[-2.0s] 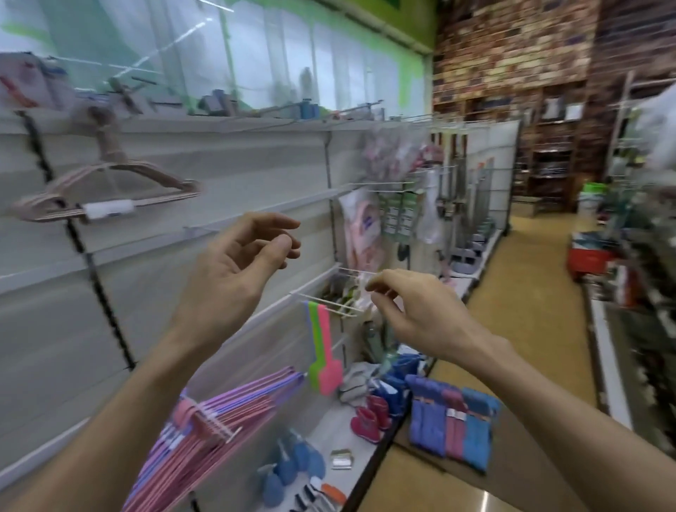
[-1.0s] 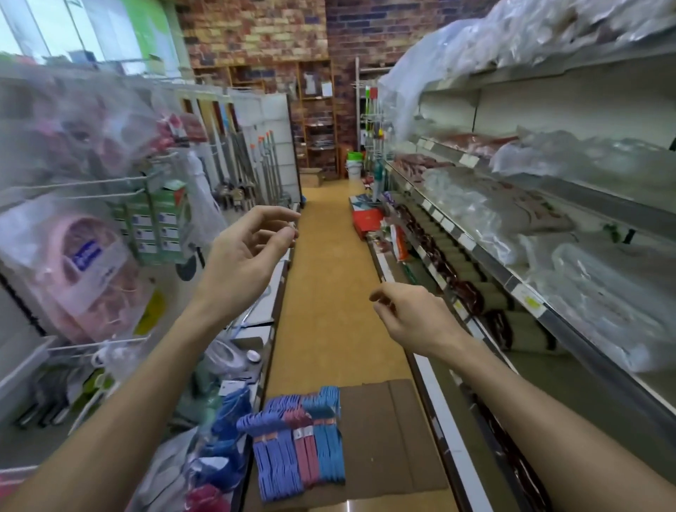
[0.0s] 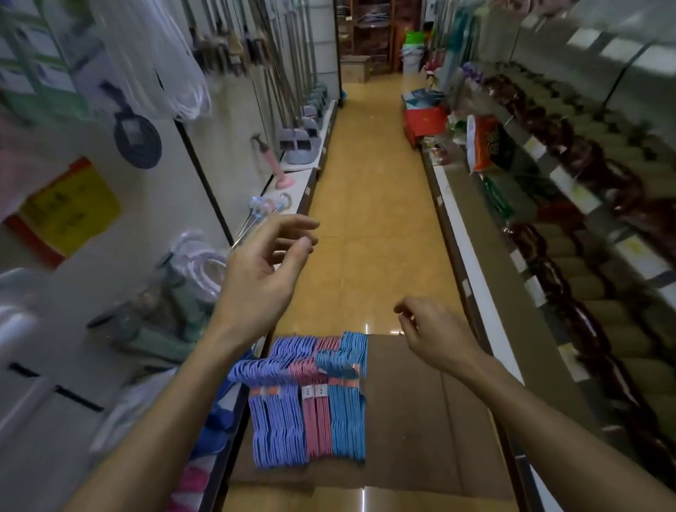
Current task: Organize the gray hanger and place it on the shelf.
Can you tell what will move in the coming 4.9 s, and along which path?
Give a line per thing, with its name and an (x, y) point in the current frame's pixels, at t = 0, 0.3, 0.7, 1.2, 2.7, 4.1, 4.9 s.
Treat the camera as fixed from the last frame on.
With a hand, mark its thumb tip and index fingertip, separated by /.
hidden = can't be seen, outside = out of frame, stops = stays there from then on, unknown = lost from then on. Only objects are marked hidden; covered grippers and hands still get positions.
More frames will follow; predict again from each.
bundle of light blue hangers: (348, 401) (348, 401) (348, 401) (348, 401) (380, 411) (382, 394) (393, 375)
left hand: (307, 241)/(317, 225) (311, 342)/(317, 333) (312, 369)/(316, 361) (316, 359)/(319, 353) (366, 371)/(358, 360) (370, 363)/(367, 348) (361, 361)/(363, 366)
right hand: (401, 315)/(394, 308) (376, 360)/(372, 358) (367, 383)/(363, 381) (361, 395)/(363, 392) (374, 413)/(375, 407) (378, 405)/(397, 391) (403, 412)/(410, 397)

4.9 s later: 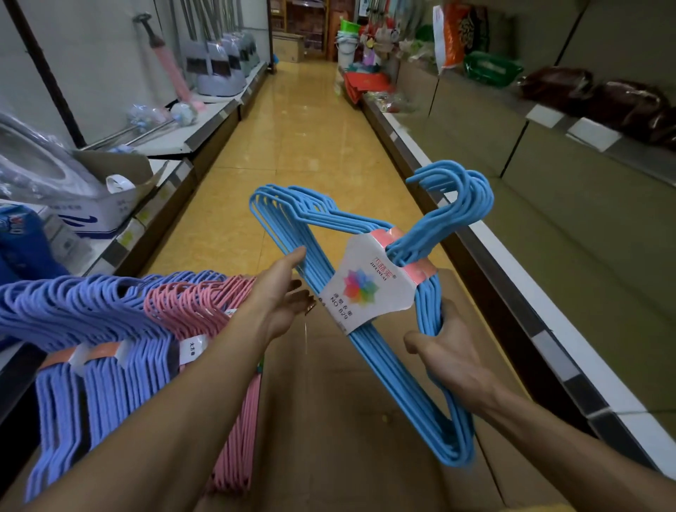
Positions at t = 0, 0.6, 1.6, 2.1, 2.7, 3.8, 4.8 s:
bundle of light blue hangers: (370, 290) (332, 279) hidden hidden hidden hidden hidden
left hand: (310, 249)/(312, 266) (255, 226)/(258, 234) unknown
right hand: (404, 344)/(417, 313) (382, 327)/(383, 295) unknown

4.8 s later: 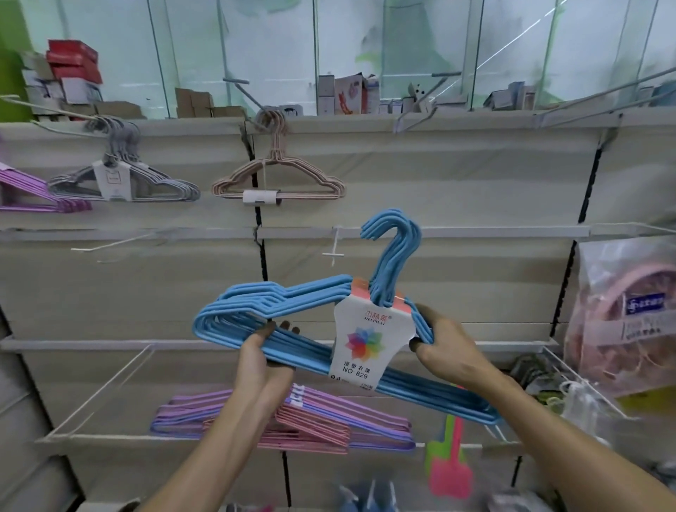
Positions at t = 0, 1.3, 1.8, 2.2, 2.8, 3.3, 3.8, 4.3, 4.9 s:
bundle of light blue hangers: (361, 338) (333, 299) (333, 301) (332, 300) (337, 298) (337, 298) hidden hidden hidden
left hand: (282, 324)/(282, 321) (279, 297)/(284, 295) (289, 302)/(289, 300) (287, 299)/(290, 303) (311, 333)/(317, 332) (543, 439)/(561, 455) outside outside outside
right hand: (412, 343)/(399, 312) (365, 296)/(359, 281) (365, 299)/(361, 276) (363, 302)/(368, 278) (411, 320)/(410, 307) outside outside outside outside

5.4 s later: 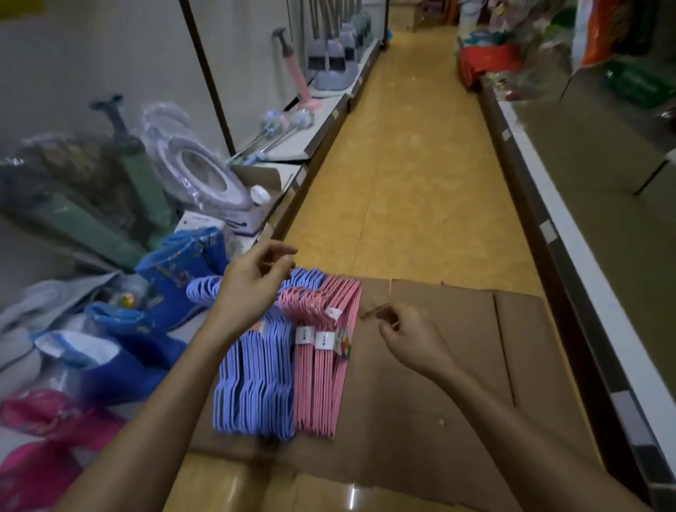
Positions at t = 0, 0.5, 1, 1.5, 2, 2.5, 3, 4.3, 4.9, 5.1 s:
bundle of pink hangers: (321, 354) (321, 354) (316, 353) (351, 368) (378, 375) (381, 370) (383, 341) outside hidden hidden
left hand: (288, 257)/(296, 253) (299, 294)/(304, 290) (303, 302)/(302, 288) (343, 321)/(336, 297) (379, 329)/(378, 306) (379, 309)/(377, 293) (335, 295)/(330, 289) outside unknown
right hand: (380, 317)/(374, 313) (335, 373)/(338, 365) (305, 373)/(308, 367) (343, 384)/(346, 378) (369, 395)/(392, 376) (363, 428)/(401, 386) (397, 380)/(418, 341) outside unknown

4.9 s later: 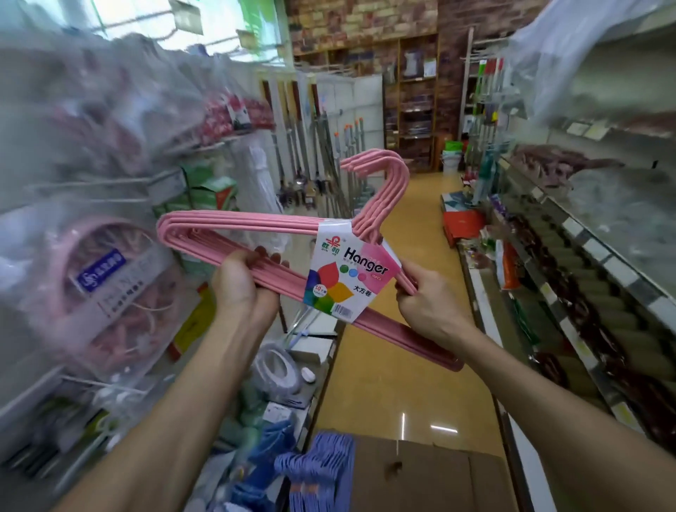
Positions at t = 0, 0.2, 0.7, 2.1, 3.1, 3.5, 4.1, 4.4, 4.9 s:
bundle of pink hangers: (333, 272) (316, 283) outside hidden hidden hidden hidden hidden hidden
left hand: (260, 259)/(254, 251) (225, 273)/(216, 264) unknown
right hand: (408, 294)/(381, 262) (401, 299)/(366, 260) (222, 427)/(94, 409) unknown

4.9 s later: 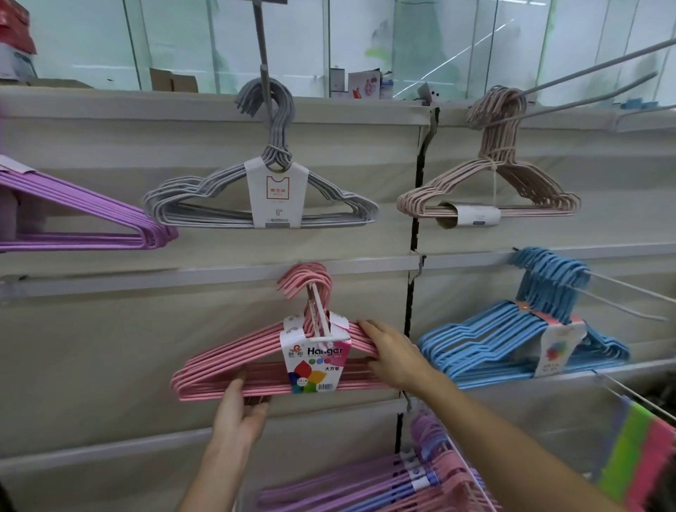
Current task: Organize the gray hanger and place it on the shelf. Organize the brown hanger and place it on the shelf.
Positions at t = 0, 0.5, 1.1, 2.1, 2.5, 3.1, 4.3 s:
left hand: (253, 371)/(251, 365) (276, 410)/(280, 412) (619, 474)/(659, 488) outside outside outside outside
right hand: (371, 357)/(360, 316) (425, 375)/(421, 344) outside unknown

